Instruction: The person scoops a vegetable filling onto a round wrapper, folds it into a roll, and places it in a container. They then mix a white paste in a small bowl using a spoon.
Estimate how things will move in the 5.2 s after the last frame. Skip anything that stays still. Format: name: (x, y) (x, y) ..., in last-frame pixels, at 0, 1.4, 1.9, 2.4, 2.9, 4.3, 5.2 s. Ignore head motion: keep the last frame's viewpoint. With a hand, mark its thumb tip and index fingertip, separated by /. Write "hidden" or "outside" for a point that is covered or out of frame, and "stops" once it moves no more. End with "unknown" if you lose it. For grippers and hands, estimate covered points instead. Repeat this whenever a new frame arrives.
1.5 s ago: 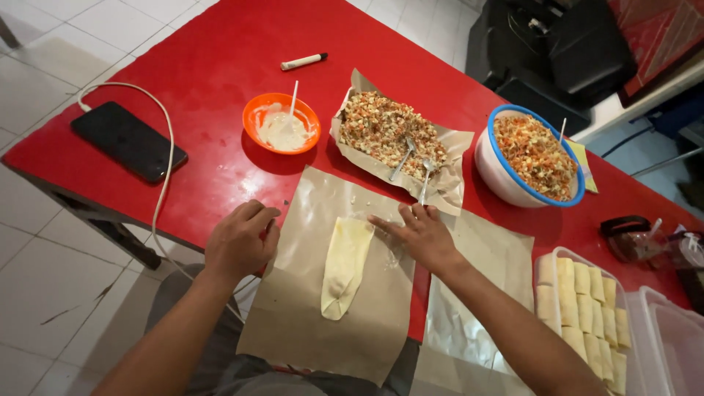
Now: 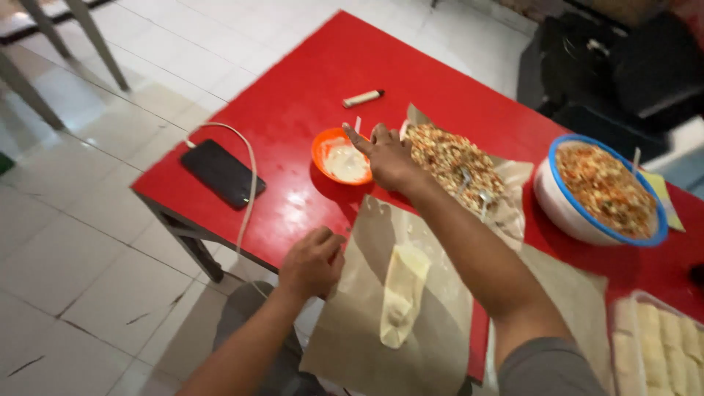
filled spring roll wrapper: (403, 295) (403, 295) (403, 295) (403, 295) (402, 302) (409, 276) (413, 273)
left hand: (339, 249)/(344, 241) (339, 247)/(344, 240) (337, 246)/(343, 240) (350, 273)/(367, 265) (378, 331)/(385, 328) (401, 291)/(408, 282) (401, 278)/(408, 267)
right hand: (379, 159)/(345, 134) (431, 246)/(401, 240) (429, 242)/(399, 233) (479, 291)/(450, 260) (400, 344)/(404, 332) (401, 293)/(411, 286) (407, 289)/(410, 279)

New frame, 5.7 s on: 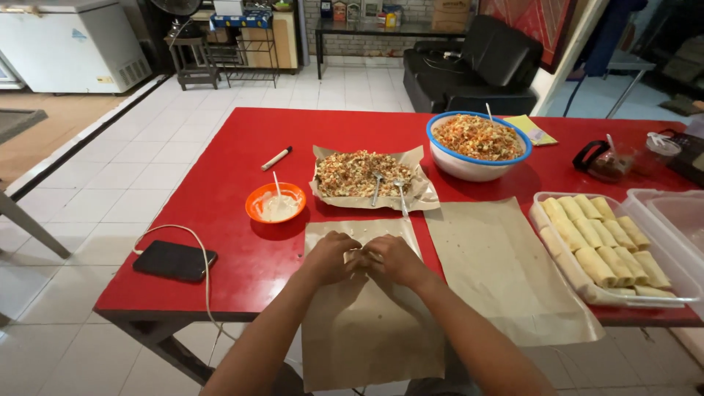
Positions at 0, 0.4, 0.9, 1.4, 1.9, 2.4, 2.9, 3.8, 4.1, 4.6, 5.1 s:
filled spring roll wrapper: (361, 254) (357, 251) (354, 240) (360, 236) (373, 247) (380, 263) (375, 269) (375, 261) (375, 257) (383, 230) (605, 234)
left hand: (358, 261)/(360, 250) (358, 261)/(358, 244) (348, 253)/(349, 226) (320, 266)/(315, 252) (328, 270)/(330, 262) (330, 241)/(329, 227) (328, 243)/(325, 224) (329, 242)/(329, 223) (330, 241)/(328, 223) (326, 243)/(327, 230) (315, 242)/(315, 243)
right hand: (362, 262)/(363, 253) (364, 257)/(363, 247) (362, 255)/(357, 241) (355, 239)/(356, 232) (373, 246)/(371, 239) (386, 274)/(382, 256) (386, 280)/(381, 258) (389, 272)/(377, 243) (388, 270)/(379, 245) (394, 231)/(389, 227) (609, 243)/(606, 231)

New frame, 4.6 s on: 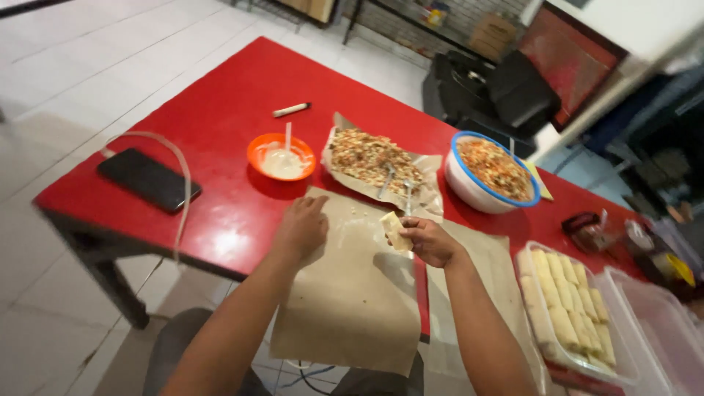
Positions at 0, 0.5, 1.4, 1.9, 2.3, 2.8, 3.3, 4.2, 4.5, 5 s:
filled spring roll wrapper: (395, 231) (584, 306) (626, 345) (621, 326) (604, 288) (559, 268) (554, 268) (562, 272) stops
left hand: (324, 220)/(327, 207) (313, 215)/(310, 216) (320, 228)/(315, 224) (322, 234)/(317, 230) (321, 234)/(317, 231) (323, 232)/(319, 228) (324, 235)/(321, 230) (305, 209)/(309, 207) (307, 211)/(311, 209) (311, 217)/(314, 210)
right hand: (398, 234)/(394, 227) (586, 314)/(585, 301) (627, 347)/(639, 344) (618, 326)/(632, 328) (602, 286)/(614, 287) (560, 267)/(568, 268) (566, 265)/(565, 266) (367, 341)/(377, 292) (367, 323)/(382, 281) (426, 304)/(433, 275)

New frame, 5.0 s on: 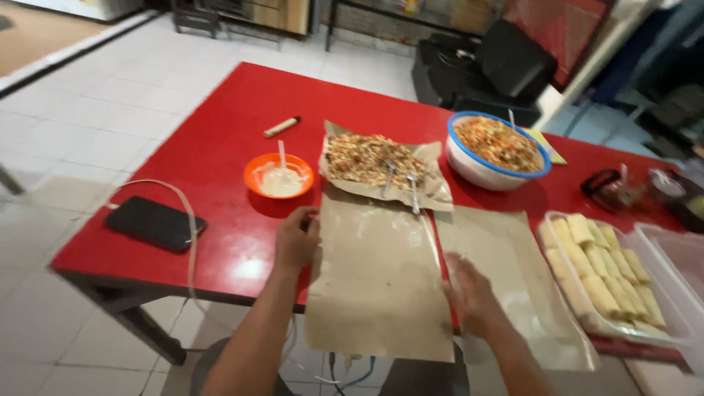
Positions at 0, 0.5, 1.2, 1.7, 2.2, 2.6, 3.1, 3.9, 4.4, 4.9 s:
small orange bowl of paste: (278, 177) (278, 177) (278, 177) (275, 177) (306, 208) outside (369, 372) (368, 356) (368, 363) (379, 374)
white plastic spoon: (283, 158) (283, 158) (283, 158) (283, 158) (283, 158) (283, 158) (388, 393) (400, 330) (378, 350) (404, 333)
left hand: (317, 220)/(319, 213) (317, 222)/(319, 216) (321, 226)/(324, 222) (265, 197)/(258, 189) (282, 229)/(286, 218) (319, 386)/(334, 386) (327, 361)/(370, 346) (324, 353)/(361, 327) (330, 348)/(372, 334) (339, 349)/(382, 344)
right hand: (445, 284)/(448, 255) (483, 287)/(504, 270) (494, 292)/(487, 280) (512, 312)/(506, 282) (492, 286)/(508, 266) (438, 357)/(420, 319) outside/(402, 385) (419, 351)/(415, 342) (393, 365)/(386, 357) (417, 345)/(412, 337)

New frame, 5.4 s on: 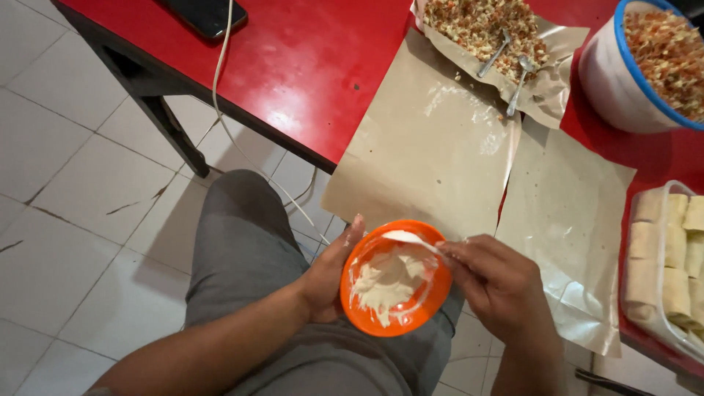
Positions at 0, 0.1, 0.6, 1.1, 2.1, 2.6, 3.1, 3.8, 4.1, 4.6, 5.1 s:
small orange bowl of paste: (396, 277) (394, 278) (390, 284) (387, 285) (383, 268) (376, 264) (367, 243) (364, 232) (371, 230) (363, 227) (375, 245)
white plastic spoon: (416, 240) (404, 241) (385, 264) (384, 273) (406, 270) (418, 238) (399, 277) (487, 229) (411, 255) (435, 245) (401, 226)
left hand: (359, 217)/(408, 247) (362, 217)/(412, 248) (369, 228)/(411, 262) (374, 236)/(407, 260) (363, 228)/(400, 245) (360, 227)/(391, 240) (351, 231)/(363, 203) (309, 218)/(358, 206) (322, 218)/(368, 208) (321, 220)/(363, 197) (339, 231)/(371, 212)
right hand: (446, 262)/(439, 253) (435, 261)/(428, 248) (421, 279)/(411, 269) (417, 282)/(400, 271) (439, 283)/(428, 272) (469, 262)/(442, 244) (421, 300)/(410, 285) (497, 259)/(504, 249) (443, 278)/(433, 264) (457, 272)/(449, 261) (433, 248)/(421, 233)

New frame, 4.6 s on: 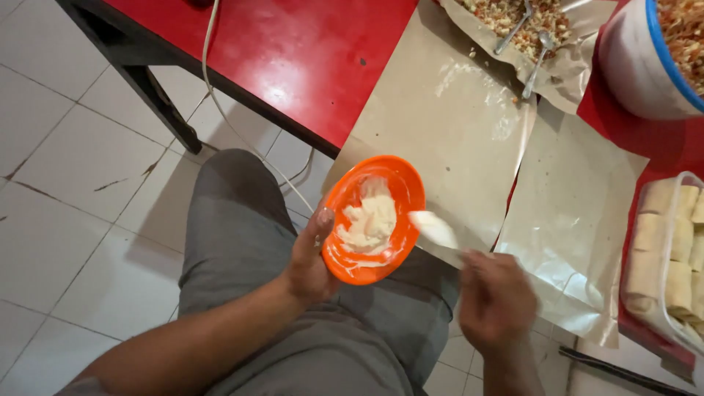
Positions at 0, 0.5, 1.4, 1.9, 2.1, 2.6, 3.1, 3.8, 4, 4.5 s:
small orange bowl of paste: (372, 220) (384, 239) (384, 230) (386, 233) (387, 230) (380, 231) (383, 237) (374, 228) (372, 226) (368, 228)
white plastic spoon: (440, 233) (404, 214) (388, 264) (415, 252) (444, 249) (400, 257) (405, 262) (438, 226) (388, 258) (411, 226)
left hand: (328, 213)/(372, 187) (346, 225)/(380, 203) (356, 235)/(372, 187) (341, 225)/(380, 202) (326, 215)/(382, 205) (324, 216)/(376, 205) (329, 223)/(377, 213) (327, 219)/(369, 193) (326, 218)/(377, 194) (325, 226)/(359, 195)
right hand: (467, 267)/(460, 256) (443, 241)/(432, 226) (410, 286)/(403, 266) (442, 273)/(442, 260) (466, 276)/(468, 269) (444, 283)/(437, 273) (432, 281)/(439, 278) (456, 257)/(461, 254) (413, 272)/(416, 273) (433, 260)/(432, 262)

